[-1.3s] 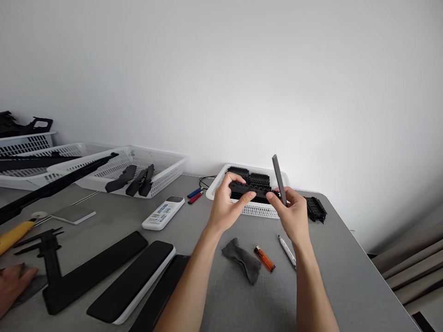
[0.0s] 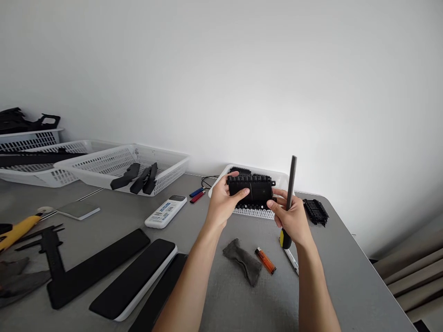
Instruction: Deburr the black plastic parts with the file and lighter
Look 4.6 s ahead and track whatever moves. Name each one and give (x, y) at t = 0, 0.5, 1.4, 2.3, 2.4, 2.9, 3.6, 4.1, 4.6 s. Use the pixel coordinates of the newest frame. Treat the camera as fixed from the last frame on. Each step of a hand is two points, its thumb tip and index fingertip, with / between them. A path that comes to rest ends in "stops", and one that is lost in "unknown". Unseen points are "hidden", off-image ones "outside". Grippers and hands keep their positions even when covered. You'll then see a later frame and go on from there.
black rectangular plastic part: (251, 190) (253, 194) (251, 199) (253, 201) (251, 200) (252, 201) (260, 201) (265, 204) (255, 192)
flat file with yellow-black handle: (289, 202) (294, 195) (298, 212) (293, 211) (296, 211) (296, 212) (297, 204) (299, 201) (312, 218)
left hand: (250, 189)/(240, 176) (245, 194)/(241, 188) (242, 199)/(237, 190) (238, 203)/(239, 189) (237, 202)/(238, 188) (239, 202)/(238, 186) (243, 206)/(249, 194) (246, 204)/(257, 195) (247, 188)/(243, 183)
right hand: (268, 199)/(268, 192) (295, 192)/(289, 206) (285, 210)/(295, 225) (278, 209)/(290, 223) (283, 208)/(295, 223) (282, 208)/(294, 223) (276, 208)/(292, 216) (276, 200)/(289, 212) (300, 216)/(295, 212)

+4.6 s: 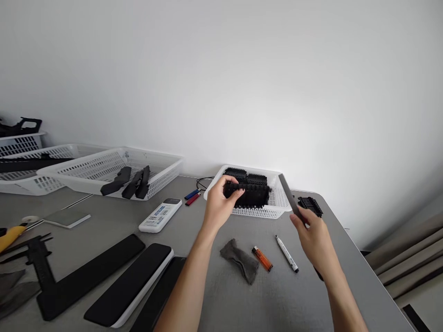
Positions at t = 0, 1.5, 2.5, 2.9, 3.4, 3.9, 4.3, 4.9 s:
black rectangular plastic part: (249, 194) (250, 211) (247, 187) (234, 187) (233, 191) (243, 191) (242, 195) (227, 190)
flat file with yellow-black handle: (301, 218) (269, 254) stops
gray abrasive cloth: (239, 260) (239, 260) (239, 260) (239, 260) (232, 248) (258, 198) (265, 196) (245, 195)
left hand: (241, 190)/(236, 185) (246, 202)/(241, 197) (242, 187)/(235, 175) (227, 178)/(225, 176) (226, 177)/(226, 174) (238, 179)/(239, 178) (228, 175)/(246, 180) (213, 170)/(233, 169)
right hand: (293, 215)/(288, 212) (269, 214)/(251, 222) (258, 195)/(259, 200) (248, 208)/(248, 221) (239, 253)/(233, 257) (261, 190)/(257, 198) (269, 193)/(260, 185) (255, 211)/(242, 193)

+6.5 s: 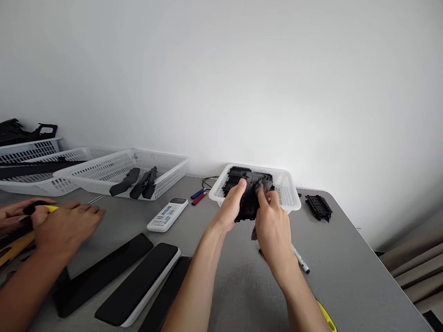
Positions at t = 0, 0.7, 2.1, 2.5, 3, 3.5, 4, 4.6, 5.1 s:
black rectangular plastic part: (251, 196) (240, 192) (248, 191) (255, 201) (247, 190) (240, 190) (253, 203) (242, 190) (255, 201)
gray abrasive cloth: (262, 186) (266, 195) (251, 218) (263, 186) (245, 197) (236, 209) (261, 188) (237, 213) (261, 188)
left hand: (240, 179)/(250, 178) (227, 172)/(241, 173) (231, 171)/(249, 168) (248, 181)/(261, 177) (233, 174)/(253, 173) (220, 171)/(242, 165) (244, 183)/(260, 179) (225, 172)/(246, 167) (252, 182)/(265, 178)
right hand: (266, 207)/(259, 187) (275, 206)/(259, 199) (266, 211)/(253, 214) (270, 205)/(259, 186) (254, 216)/(242, 197) (246, 226)/(236, 224) (271, 208)/(259, 185) (250, 226)/(236, 222) (271, 208)/(256, 183)

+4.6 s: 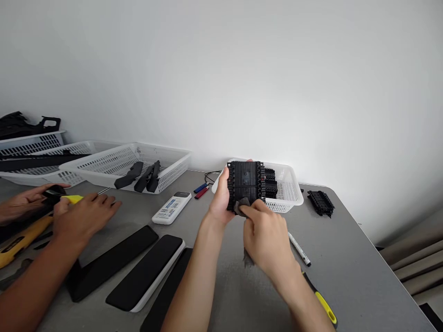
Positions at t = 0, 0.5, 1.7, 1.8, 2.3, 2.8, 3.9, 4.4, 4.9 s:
black rectangular plastic part: (246, 184) (259, 196) (253, 184) (252, 184) (252, 196) (251, 189) (251, 195) (244, 188) (257, 199)
gray abrasive cloth: (242, 207) (268, 181) (245, 199) (244, 206) (260, 189) (269, 188) (277, 186) (267, 204) (281, 179)
left hand: (230, 165)/(250, 161) (256, 177)/(270, 173) (246, 169)/(259, 163) (243, 168)/(257, 162) (254, 171)/(260, 170) (249, 173)/(251, 177) (254, 175)/(252, 177) (243, 170)/(242, 173) (256, 176)/(259, 179)
right hand: (254, 219)/(240, 215) (276, 202)/(261, 177) (259, 214)/(239, 202) (261, 219)/(238, 212) (269, 204)/(255, 178) (278, 195)/(269, 175) (290, 197)/(274, 184) (282, 216)/(259, 211) (284, 189)/(277, 175)

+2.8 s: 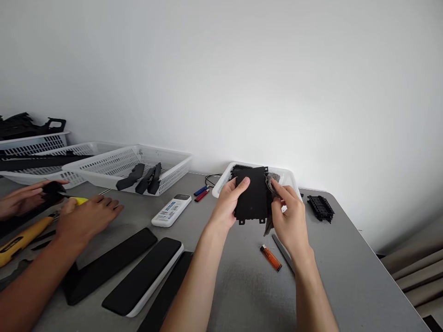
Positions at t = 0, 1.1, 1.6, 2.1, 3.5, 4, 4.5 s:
black rectangular plastic part: (252, 194) (252, 199) (245, 192) (258, 203) (257, 203) (259, 206) (260, 210)
gray abrasive cloth: (270, 193) (278, 190) (267, 208) (282, 183) (267, 190) (277, 198) (269, 181)
left hand: (250, 178)/(252, 181) (255, 180)/(253, 182) (245, 174)/(243, 177) (257, 181)/(260, 183) (245, 175)/(252, 177) unknown
right hand: (278, 199)/(269, 179) (291, 201)/(275, 189) (282, 221)/(260, 215) (285, 194)/(277, 180) (271, 202)/(258, 189) (280, 209)/(267, 196) (271, 196)/(259, 181)

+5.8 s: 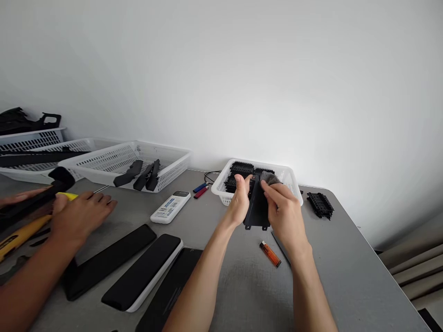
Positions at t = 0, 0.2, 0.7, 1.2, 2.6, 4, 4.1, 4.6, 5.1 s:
black rectangular plastic part: (256, 192) (256, 191) (250, 174) (266, 183) (249, 185) (266, 191) (267, 192) (268, 191) (266, 186)
gray abrasive cloth: (269, 181) (250, 194) (279, 193) (286, 182) (272, 194) (284, 212) (286, 217) (288, 193) (287, 178)
right hand: (271, 194)/(258, 181) (256, 207)/(237, 202) (284, 193)/(275, 188) (289, 181)/(285, 177) (284, 193)/(272, 199) (282, 185)/(276, 183) (277, 187)/(273, 187) (276, 189)/(276, 192) (282, 190)/(279, 183)

